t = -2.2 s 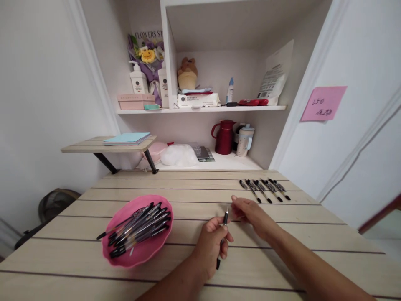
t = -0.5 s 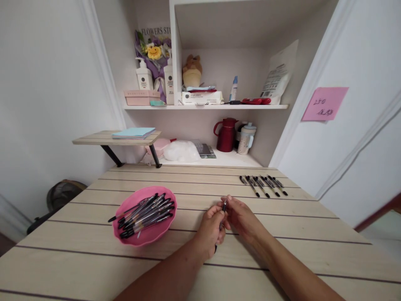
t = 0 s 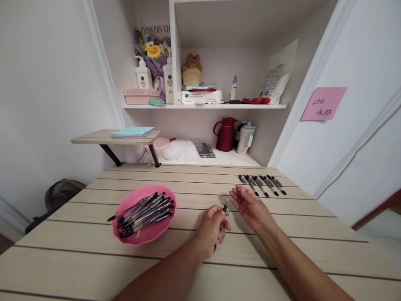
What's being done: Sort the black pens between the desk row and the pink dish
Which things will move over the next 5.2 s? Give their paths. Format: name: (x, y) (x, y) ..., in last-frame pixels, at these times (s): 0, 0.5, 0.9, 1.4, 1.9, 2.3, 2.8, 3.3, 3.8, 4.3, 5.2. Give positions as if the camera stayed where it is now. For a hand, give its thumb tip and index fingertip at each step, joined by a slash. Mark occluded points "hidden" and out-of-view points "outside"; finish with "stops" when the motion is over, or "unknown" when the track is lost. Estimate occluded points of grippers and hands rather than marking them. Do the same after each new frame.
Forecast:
black gel pen: (221, 223) (221, 223) (221, 225) (221, 224) (215, 216) (216, 204) (245, 184) stops
small silver pen tip: (238, 190) (254, 188) hidden hidden hidden hidden hidden hidden hidden hidden hidden
left hand: (227, 212)/(227, 216) (226, 214)/(227, 216) (226, 213)/(227, 216) (226, 213)/(228, 216) (214, 201)/(213, 202) (210, 199)/(209, 197) (218, 204)/(220, 202) (221, 207)/(222, 204) (221, 207)/(222, 203) (222, 207)/(222, 203) (190, 198)/(193, 193)
right hand: (240, 189)/(239, 189) (253, 188)/(254, 188) (249, 186)/(249, 188) (247, 186)/(249, 187) (224, 229)/(231, 237) (225, 219)/(228, 227) (247, 192)/(248, 195) (248, 192)/(250, 194) (248, 192)/(250, 193) (250, 191)/(252, 191) (243, 261)/(243, 267)

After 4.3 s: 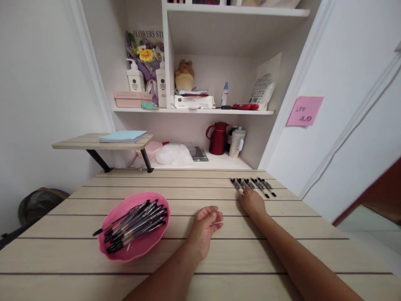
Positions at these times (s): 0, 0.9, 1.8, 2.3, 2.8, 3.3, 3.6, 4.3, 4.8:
black gel pen: hidden hidden (170, 224) (215, 236) (215, 238) (228, 241) (247, 263) (223, 246) (212, 232)
clear and black pen cap: hidden hidden (178, 199) (223, 213) (230, 207) (233, 206) (246, 205) (257, 218) (232, 222)
left hand: (217, 213)/(217, 209) (184, 206)/(188, 200) (179, 213)/(178, 215) (226, 224)/(224, 225) (224, 227)/(225, 229) (246, 261)/(237, 249) (255, 285)/(249, 282) (240, 245)/(235, 246) (225, 219)/(218, 220)
right hand: (243, 195)/(245, 194) (239, 269)/(239, 276) (224, 258)/(228, 270) (220, 203)/(219, 214) (235, 195)/(231, 198) (239, 197)/(234, 200) (250, 197)/(247, 198) (254, 211)/(250, 211) (221, 228)/(228, 230)

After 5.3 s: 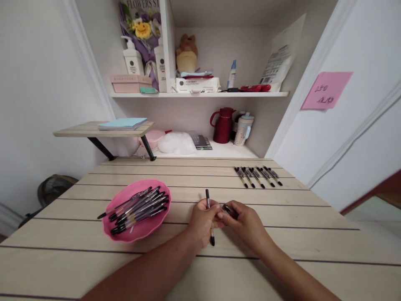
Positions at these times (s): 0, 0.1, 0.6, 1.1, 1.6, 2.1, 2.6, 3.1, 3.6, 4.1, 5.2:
black gel pen: (210, 217) (210, 217) (208, 215) (208, 214) (206, 212) (206, 213) (206, 212) (206, 211) (206, 209) (208, 199) (205, 206)
clear and black pen cap: (229, 211) (230, 197) (233, 168) (229, 168) stops
small silver pen tip: hidden hidden hidden hidden (218, 210) (221, 201) (235, 176) hidden hidden hidden hidden
left hand: (223, 206)/(216, 207) (222, 205)/(216, 207) (223, 207)/(220, 209) (224, 208)/(221, 209) (219, 203)/(214, 205) (217, 200)/(214, 203) (218, 200)/(215, 206) (218, 202)/(217, 207) (206, 197)/(210, 201) (204, 194)/(209, 192) (203, 191)/(209, 192)
right hand: (223, 213)/(225, 216) (230, 201)/(228, 207) (235, 171)/(235, 171) (232, 169)/(233, 170) (221, 210)/(228, 215) (226, 201)/(226, 204) (237, 179)/(239, 181) (236, 177)/(238, 179) (224, 205)/(232, 218) (223, 216)/(222, 221) (220, 225)/(221, 227)

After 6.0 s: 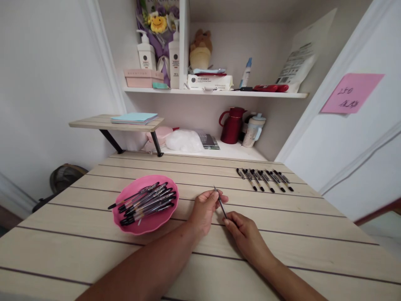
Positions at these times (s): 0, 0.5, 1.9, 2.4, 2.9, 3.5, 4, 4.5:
black gel pen: (222, 207) (227, 187) (241, 177) (242, 178) stops
left hand: (220, 193)/(221, 194) (210, 188)/(215, 188) (218, 192)/(220, 192) (217, 192)/(220, 192) (220, 194)/(221, 194) (199, 193)/(202, 185) (141, 201)/(143, 199) unknown
right hand: (226, 220)/(230, 231) (232, 200)/(228, 205) (240, 180)/(241, 184) (241, 182)/(244, 184) (229, 215)/(229, 220) (227, 217)/(227, 221) stops

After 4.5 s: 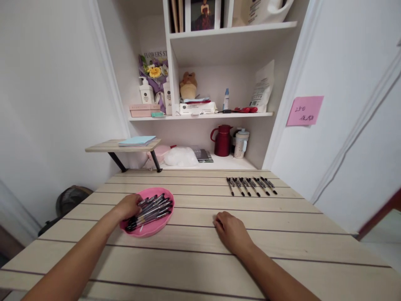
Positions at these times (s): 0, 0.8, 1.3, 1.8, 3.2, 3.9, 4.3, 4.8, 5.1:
black gel pen: hidden (209, 222) (210, 224) (209, 224) (202, 216) stops
clear and black pen cap: hidden (212, 205) (213, 205) (211, 206) (211, 200) (217, 185) (219, 179) (219, 180) (220, 183)
right hand: (217, 221)/(217, 225) (216, 195)/(212, 204) (217, 198)/(214, 206) (219, 197)/(215, 204) (218, 201)/(221, 200) unknown

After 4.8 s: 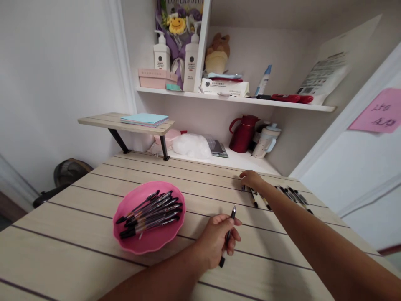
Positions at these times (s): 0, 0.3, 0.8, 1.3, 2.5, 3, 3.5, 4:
right hand: (244, 183)/(240, 180) (252, 188)/(254, 187) (256, 201)/(259, 201) (246, 189)/(253, 193) (237, 204)/(236, 219) unknown

